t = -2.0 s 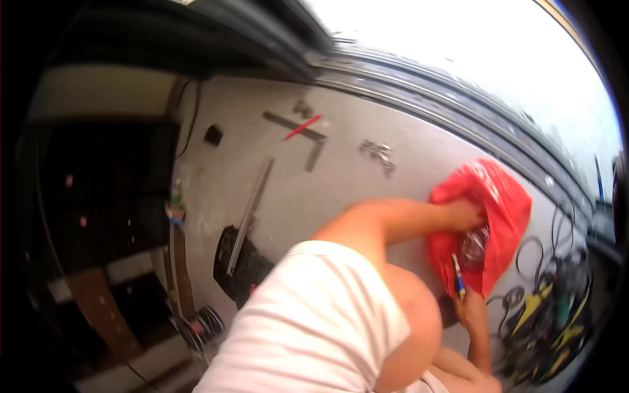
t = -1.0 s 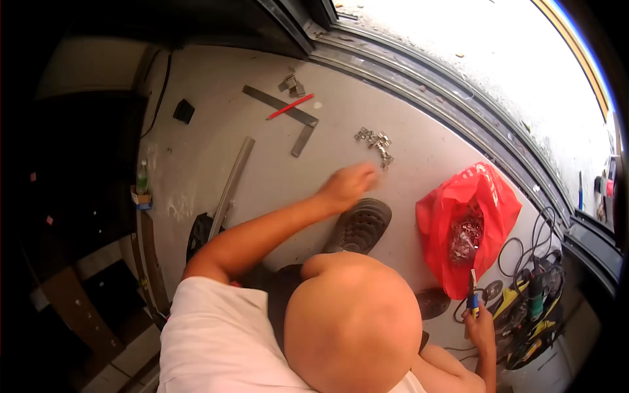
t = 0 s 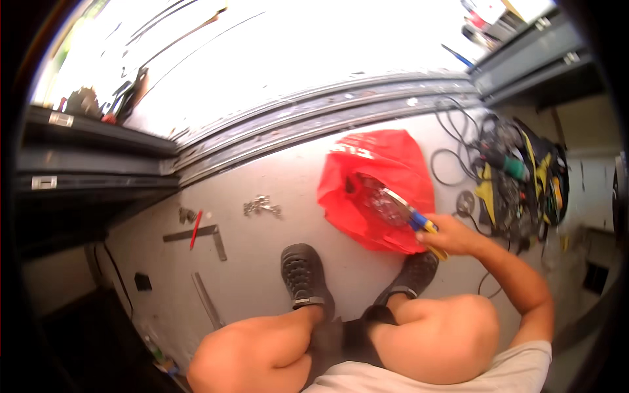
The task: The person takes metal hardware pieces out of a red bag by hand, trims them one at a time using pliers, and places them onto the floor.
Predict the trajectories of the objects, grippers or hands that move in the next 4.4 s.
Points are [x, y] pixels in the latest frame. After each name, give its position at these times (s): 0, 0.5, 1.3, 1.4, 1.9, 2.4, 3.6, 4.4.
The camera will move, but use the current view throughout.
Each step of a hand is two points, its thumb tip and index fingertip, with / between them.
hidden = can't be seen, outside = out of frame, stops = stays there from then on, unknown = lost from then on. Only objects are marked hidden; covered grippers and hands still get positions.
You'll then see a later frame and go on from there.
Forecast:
pliers with blue and yellow handles: [415, 218] [407, 210] [504, 369] [497, 379] [442, 276] [418, 205] [400, 214] [392, 220]
small metal clip: hidden hidden [383, 303] [388, 336] [393, 261] [377, 181] [369, 196] [366, 201]
left hand: [293, 332]/[296, 316] [238, 146]/[232, 147] [384, 319]/[365, 286] [384, 356]/[373, 315] [384, 266]/[409, 246] [371, 170]/[389, 180] [369, 185]/[368, 195] [366, 192]/[361, 197]
right hand: [419, 237]/[420, 232] [406, 230]/[406, 228] [489, 382]/[485, 362] outside/[481, 371] [436, 300]/[427, 283] [412, 231]/[412, 220] [411, 234]/[415, 205] [409, 238]/[416, 215]

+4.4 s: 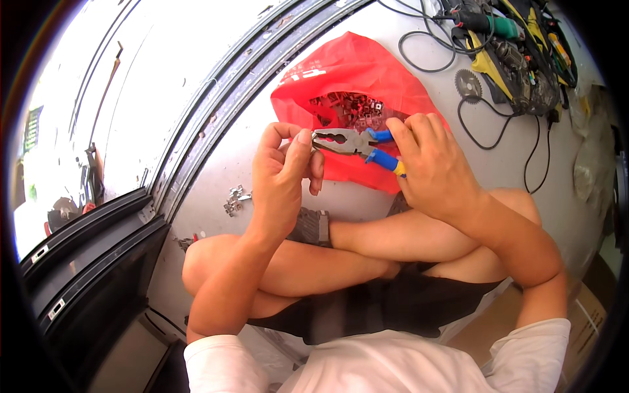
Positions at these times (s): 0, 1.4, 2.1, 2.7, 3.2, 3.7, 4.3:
pliers with blue and yellow handles: [369, 145] [363, 154] [361, 150] [366, 157] [366, 156] [363, 138] [348, 151]
small metal clip: [313, 140] [304, 151] [308, 152] [316, 157] [316, 160] [273, 148] [287, 153]
left hand: [304, 130]/[305, 139] [295, 137]/[294, 151] [302, 137]/[299, 149] [315, 148]/[303, 159] [309, 147]/[300, 161] [260, 129]/[271, 143] [281, 134]/[283, 151]
right hand: [405, 158]/[397, 123] [403, 159]/[396, 137] [404, 154]/[381, 117] [402, 160]/[391, 136] [400, 155]/[389, 137] [403, 147]/[384, 119] [390, 160]/[367, 125]

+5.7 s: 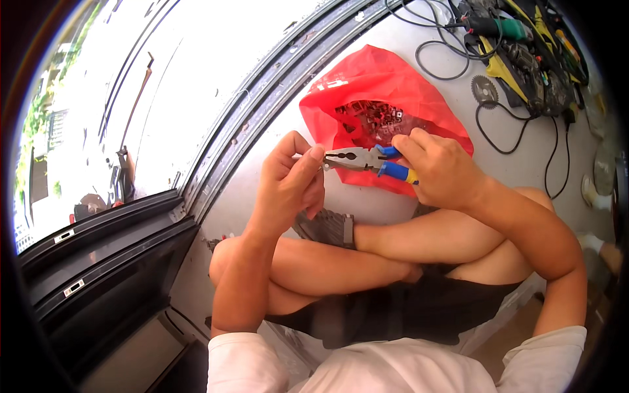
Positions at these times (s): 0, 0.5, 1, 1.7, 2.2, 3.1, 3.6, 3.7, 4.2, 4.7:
pliers with blue and yellow handles: [376, 160] [385, 167] [389, 140] [378, 178] [379, 175] [370, 157] [367, 157] [368, 156] [388, 130] [388, 142]
small metal clip: [324, 161] [323, 165] [307, 142] [312, 133] [318, 142] [318, 139] [311, 140] [313, 137] [308, 150] [280, 129]
left hand: [317, 146]/[306, 165] [316, 139]/[309, 166] [294, 126]/[324, 123] [301, 133]/[303, 116] [320, 150]/[308, 130] [311, 145]/[310, 135] [301, 137]/[309, 161] [303, 135]/[311, 158] [290, 147]/[310, 163] [255, 113]/[303, 123]
right hand: [409, 167]/[403, 147] [398, 183]/[396, 169] [398, 175]/[390, 164] [390, 212]/[387, 197] [398, 204]/[390, 170] [394, 182]/[393, 152] [400, 177]/[392, 142] [401, 177]/[393, 145] [397, 165]/[396, 142] [400, 169]/[401, 150]

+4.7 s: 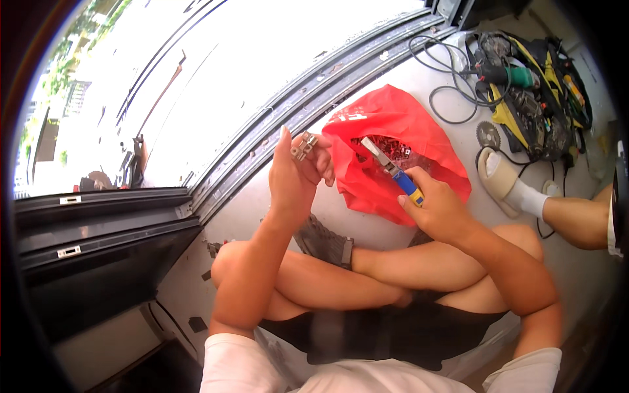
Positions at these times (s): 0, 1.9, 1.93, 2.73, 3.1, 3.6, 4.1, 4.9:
pliers with blue and yellow handles: [395, 172] [421, 187] [422, 184] [412, 174] [406, 181] [402, 190] [400, 198] [396, 211]
small metal clip: hidden [382, 144] [383, 145] [363, 150] [366, 156] [365, 166] hidden hidden
left hand: [285, 129]/[325, 145] [375, 151]/[370, 149] [377, 151]/[371, 150] [357, 160]/[354, 149] [356, 163]/[358, 153] [354, 171]/[361, 163] [355, 197]/[370, 187] [356, 211]/[373, 201]
right hand: [403, 197]/[406, 180] [404, 212]/[403, 214] [407, 210]/[407, 212] [412, 203]/[410, 178] [417, 207]/[409, 170] [423, 213]/[407, 177] [417, 222]/[404, 185] [407, 236]/[401, 219]

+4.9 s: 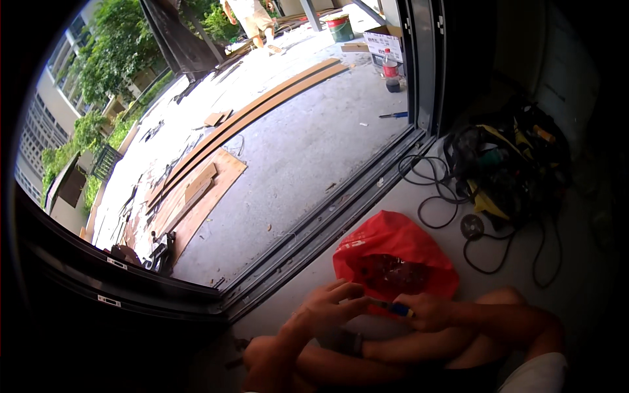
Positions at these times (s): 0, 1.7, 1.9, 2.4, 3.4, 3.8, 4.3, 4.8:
pliers with blue and yellow handles: [390, 307] [389, 297] [390, 291] [394, 297] [392, 293] [394, 289] [394, 293] [396, 297]
small metal clip: hidden [358, 287] [357, 284] [364, 293] [355, 296] [352, 295] [356, 299] [357, 305]
left hand: [357, 308]/[367, 300] [370, 291]/[362, 271] [369, 287]/[356, 278] [371, 298]/[356, 297] [363, 304]/[346, 301] [361, 300]/[343, 300] [364, 307]/[344, 305] [364, 312]/[345, 310]
right hand: [401, 323]/[396, 312] [407, 312]/[404, 294] [412, 304]/[405, 283] [408, 305]/[410, 291] [419, 295]/[404, 276] [415, 290]/[400, 271] [417, 288]/[404, 271] [419, 295]/[410, 281]

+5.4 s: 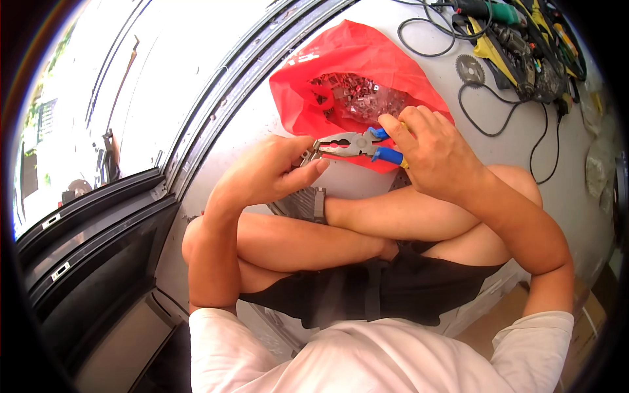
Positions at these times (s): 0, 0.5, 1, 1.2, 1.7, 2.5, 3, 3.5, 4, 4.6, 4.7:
pliers with blue and yellow handles: [371, 145] [373, 147] [374, 148] [373, 152] [373, 145] [364, 125] [364, 127] [361, 149] [367, 153] [367, 146] [362, 150]
small metal clip: [311, 153] [310, 155] [302, 151] [309, 152] [310, 135] [297, 106] [289, 89] [309, 103] [309, 105] [299, 97] [302, 100]
left hand: [323, 164]/[294, 167] [323, 169]/[298, 171] [313, 167]/[300, 172] [309, 155]/[295, 175] [310, 120]/[288, 161] [307, 113]/[302, 131] [272, 82]/[293, 102] [296, 100]/[313, 110] [303, 103]/[311, 111] [284, 98]/[301, 102] [289, 101]/[301, 100]
right hand: [410, 145]/[389, 118] [411, 150]/[393, 125] [408, 150]/[393, 129] [407, 156]/[393, 136] [394, 160]/[388, 146] [373, 154]/[373, 134] [380, 167]/[355, 156] [385, 190]/[350, 185] [383, 187]/[370, 200] [389, 191]/[359, 187] [389, 198]/[356, 193]

